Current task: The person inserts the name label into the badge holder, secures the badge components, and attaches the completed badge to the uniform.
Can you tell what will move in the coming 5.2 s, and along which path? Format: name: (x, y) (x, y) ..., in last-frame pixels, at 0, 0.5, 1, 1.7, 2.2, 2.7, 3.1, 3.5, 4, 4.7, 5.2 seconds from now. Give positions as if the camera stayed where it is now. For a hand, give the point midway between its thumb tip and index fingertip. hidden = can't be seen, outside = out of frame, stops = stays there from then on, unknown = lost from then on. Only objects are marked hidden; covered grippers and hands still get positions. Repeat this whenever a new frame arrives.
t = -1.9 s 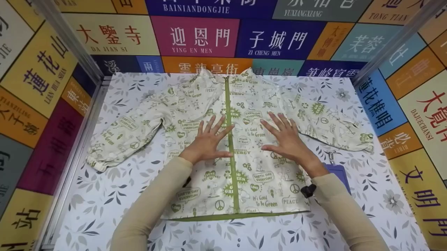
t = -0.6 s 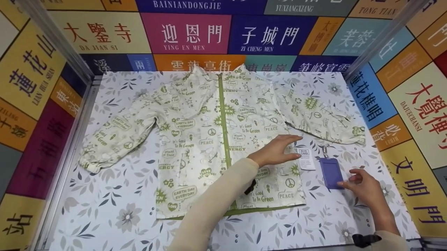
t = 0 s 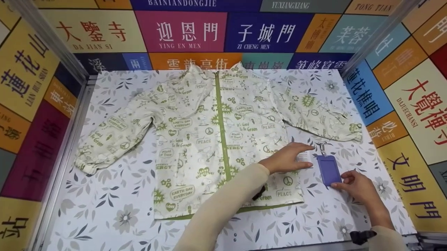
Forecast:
blue badge holder frame with clear window: (329, 170) (328, 170) (330, 170) (331, 171) (333, 172) (334, 168) (326, 162) (302, 152) (275, 145) (242, 141) (227, 138)
metal badge clip with clear strap: (322, 148) (322, 148) (322, 148) (322, 148) (322, 148) (325, 146) (319, 140) (296, 128) (270, 120) (236, 118) (221, 114)
left hand: (318, 153) (319, 155) (318, 155) (317, 154) (315, 153) (312, 150) (308, 147) (292, 139) (269, 129) (238, 126) (223, 123)
right hand: (340, 178) (341, 179) (342, 181) (347, 180) (348, 179) (348, 177) (341, 171) (316, 161) (288, 154) (256, 150) (240, 147)

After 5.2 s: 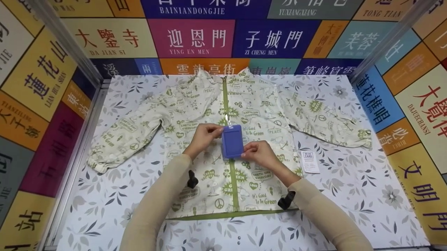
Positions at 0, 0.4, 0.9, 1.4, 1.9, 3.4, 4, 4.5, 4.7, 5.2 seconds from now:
blue badge holder frame with clear window: (233, 142) (230, 140) (230, 140) (229, 137) (230, 137) (226, 135) (229, 133) (227, 135) stops
metal badge clip with clear strap: (228, 118) (226, 116) (227, 115) (226, 114) (235, 116) (237, 121) (237, 118) (236, 122) stops
right hand: (246, 151) (243, 150) (243, 149) (248, 135) (243, 118) (241, 119) (240, 118) (238, 119) stops

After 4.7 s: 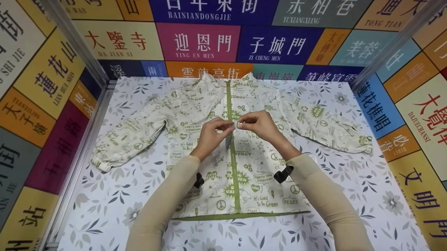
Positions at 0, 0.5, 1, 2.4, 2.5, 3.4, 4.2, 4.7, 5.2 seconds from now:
left hand: (239, 123) (240, 124) (239, 123) (234, 120) (233, 120) (231, 123) (232, 136) (232, 138) (228, 138)

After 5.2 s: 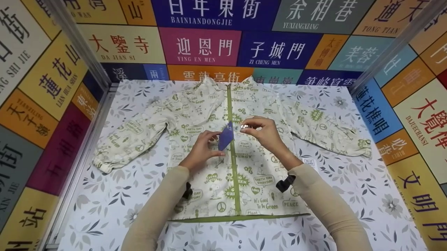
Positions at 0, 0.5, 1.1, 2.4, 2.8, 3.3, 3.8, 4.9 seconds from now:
metal badge clip with clear strap: (244, 126) (250, 128) (251, 130) (252, 133) (252, 134) (253, 138) (253, 142) (256, 144)
left hand: (228, 140) (222, 138) (219, 135) (219, 135) (220, 134) (219, 135) (220, 140) (220, 142)
right hand: (245, 125) (252, 126) (253, 128) (254, 131) (255, 132) (257, 135) (256, 138) (257, 143)

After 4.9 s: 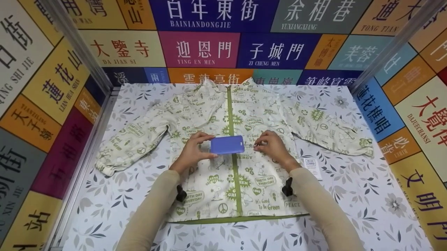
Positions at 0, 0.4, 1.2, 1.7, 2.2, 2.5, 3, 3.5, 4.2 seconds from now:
right hand: (258, 143) (259, 143) (247, 132) (244, 144) (246, 145) stops

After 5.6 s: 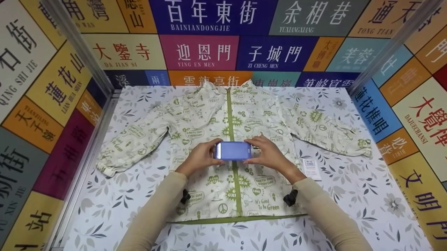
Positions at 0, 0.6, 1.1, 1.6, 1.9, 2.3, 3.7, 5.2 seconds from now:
blue badge holder frame with clear window: (231, 151) (231, 151) (222, 150) (221, 150) (221, 150) (219, 150) (220, 150) (223, 152)
blue badge holder back plate: (236, 151) (238, 151) (244, 150) (245, 150) (247, 150) (251, 149) (254, 162) (254, 163)
left hand: (227, 148) (228, 148) (221, 148) (220, 147) (218, 147) (217, 147) (217, 148) (220, 150)
right hand: (249, 149) (252, 149) (257, 149) (258, 148) (260, 148) (265, 147) (265, 160) (315, 155)

